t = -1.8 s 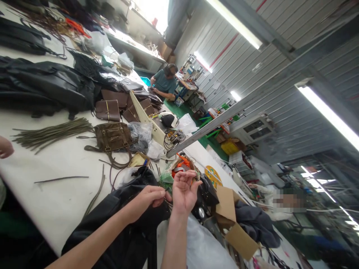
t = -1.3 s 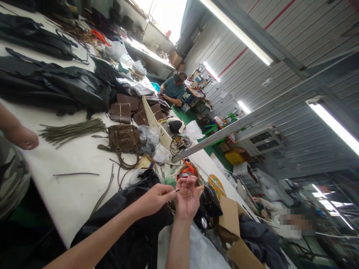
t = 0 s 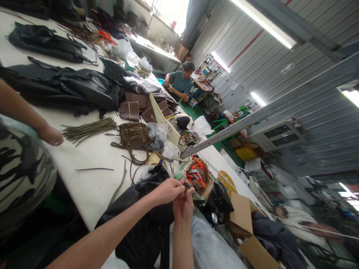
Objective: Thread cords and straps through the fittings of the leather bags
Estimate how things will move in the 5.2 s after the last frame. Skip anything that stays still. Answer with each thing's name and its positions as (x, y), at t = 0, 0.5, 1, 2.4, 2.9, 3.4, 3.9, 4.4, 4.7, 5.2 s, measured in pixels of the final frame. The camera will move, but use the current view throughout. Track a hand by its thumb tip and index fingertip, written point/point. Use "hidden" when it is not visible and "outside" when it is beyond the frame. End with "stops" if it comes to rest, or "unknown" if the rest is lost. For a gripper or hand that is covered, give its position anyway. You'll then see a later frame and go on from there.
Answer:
small black cord lock: (187, 188) (185, 187) (187, 188) (189, 192) (184, 194) (182, 196) (187, 198) (186, 197) (186, 199) (185, 201)
black backpack drawstring: (184, 185) (182, 183) (184, 184) (186, 189) (180, 188) (179, 189) (183, 192) (181, 190) stops
left hand: (184, 189)/(180, 198) (183, 188)/(182, 197) (183, 189)/(185, 198) (188, 194)/(187, 204) (187, 194)/(176, 199) (185, 193)/(175, 199) (185, 196)/(182, 206) (182, 197)/(177, 206) (181, 199)/(179, 209) (180, 200)/(182, 208)
right hand: (191, 188)/(185, 183) (190, 189)/(185, 184) (190, 191)/(185, 185) (194, 194)/(185, 187) (182, 199)/(184, 188) (181, 202)/(182, 192) (192, 200)/(187, 193) (189, 201)/(185, 193) (190, 202)/(186, 194) (188, 204)/(185, 195)

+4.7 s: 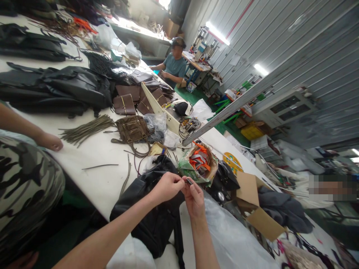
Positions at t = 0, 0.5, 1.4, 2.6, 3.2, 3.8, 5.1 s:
black backpack drawstring: (182, 176) (181, 177) (181, 177) (182, 179) (180, 183) (181, 183) (181, 186)
right hand: (192, 185)/(188, 178) (190, 187)/(187, 179) (189, 187)/(185, 179) (189, 189)/(186, 181) (187, 190)/(184, 182) stops

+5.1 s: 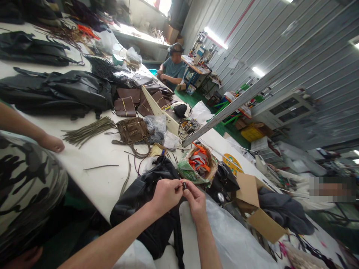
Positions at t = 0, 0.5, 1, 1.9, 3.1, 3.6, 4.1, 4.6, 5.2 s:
small black cord lock: (184, 186) (186, 187) (187, 189) (189, 189) (191, 192) (193, 193) (192, 196) (189, 194) (190, 193)
black backpack drawstring: (179, 185) (182, 183) (183, 183) (185, 183) (187, 185) (190, 187) (190, 191) (188, 191) (187, 188)
left hand: (178, 187)/(178, 193) (182, 189)/(178, 196) (186, 185)/(184, 197) (190, 186)/(187, 192) (191, 189)/(186, 202) (192, 191)/(190, 204) (193, 197)/(190, 201) (190, 198)/(184, 195) (187, 193)/(190, 179)
right hand: (185, 190)/(182, 182) (187, 191)/(183, 183) (189, 193)/(185, 185) (191, 192)/(187, 184) (193, 196)/(189, 186) (193, 199)/(190, 190) (194, 202)/(191, 192) (192, 201)/(189, 192) (193, 199)/(190, 189)

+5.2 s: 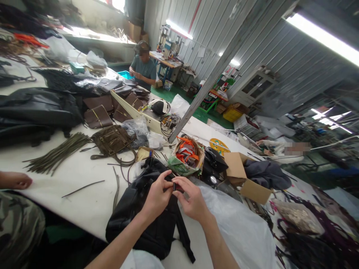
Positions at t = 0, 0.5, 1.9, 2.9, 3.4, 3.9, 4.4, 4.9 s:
small black cord lock: (174, 187) (173, 187) (173, 188) (184, 175) (186, 172) (185, 173) (180, 172) (180, 170)
black backpack drawstring: (171, 183) (169, 183) (170, 186) (175, 176) (178, 170) (177, 172) (171, 171) (171, 171)
left hand: (172, 187)/(173, 174) (172, 190)/(174, 175) (171, 189)/(175, 179) (156, 209)/(159, 208) (169, 193)/(167, 192) (153, 202)/(155, 199) (165, 197)/(161, 197) (158, 196)/(160, 196)
right hand: (176, 192)/(172, 184) (175, 192)/(170, 184) (175, 195)/(170, 186) (186, 177)/(183, 173) (189, 174)/(186, 171) (189, 174)/(186, 171) (183, 172)/(181, 170) (184, 171)/(183, 169)

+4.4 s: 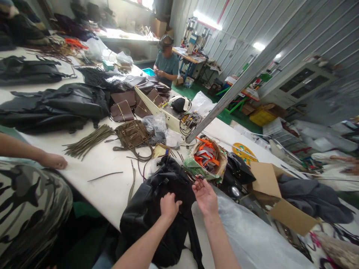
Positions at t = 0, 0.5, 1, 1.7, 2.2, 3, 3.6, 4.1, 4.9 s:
small black cord lock: (200, 178) (201, 176) (198, 173) (197, 172) (193, 172) (186, 177) (183, 179) stops
black backpack drawstring: (190, 175) (191, 175) (189, 169) (185, 167) (181, 168) (176, 172) (174, 173) stops
short black cord piece: hidden hidden (197, 235) (185, 197) (187, 185) (179, 184) (175, 185) stops
left hand: (179, 201)/(175, 199) (173, 198)/(174, 199) (193, 247)/(199, 213) (188, 197)/(192, 200) (186, 188)/(189, 196) (182, 182)/(184, 190) (178, 182)/(181, 191) (178, 183)/(180, 192) (176, 182)/(181, 188)
right hand: (204, 179)/(201, 176) (206, 179)/(204, 176) (203, 174)/(199, 172) (198, 173)/(196, 171) (196, 174)/(192, 171) (188, 180)/(185, 174) (184, 181)/(182, 175) (184, 180)/(182, 174) (181, 180)/(179, 174)

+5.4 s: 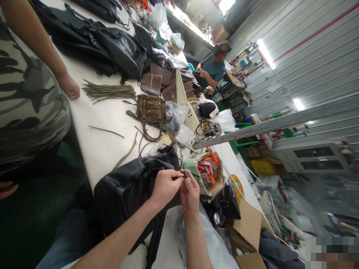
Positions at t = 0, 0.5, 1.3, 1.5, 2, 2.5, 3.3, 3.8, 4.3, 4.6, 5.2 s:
left hand: (182, 177)/(186, 179) (183, 177)/(187, 181) (183, 177)/(185, 184) (182, 177)/(184, 186) (184, 177)/(186, 185) (184, 177)/(184, 185) stops

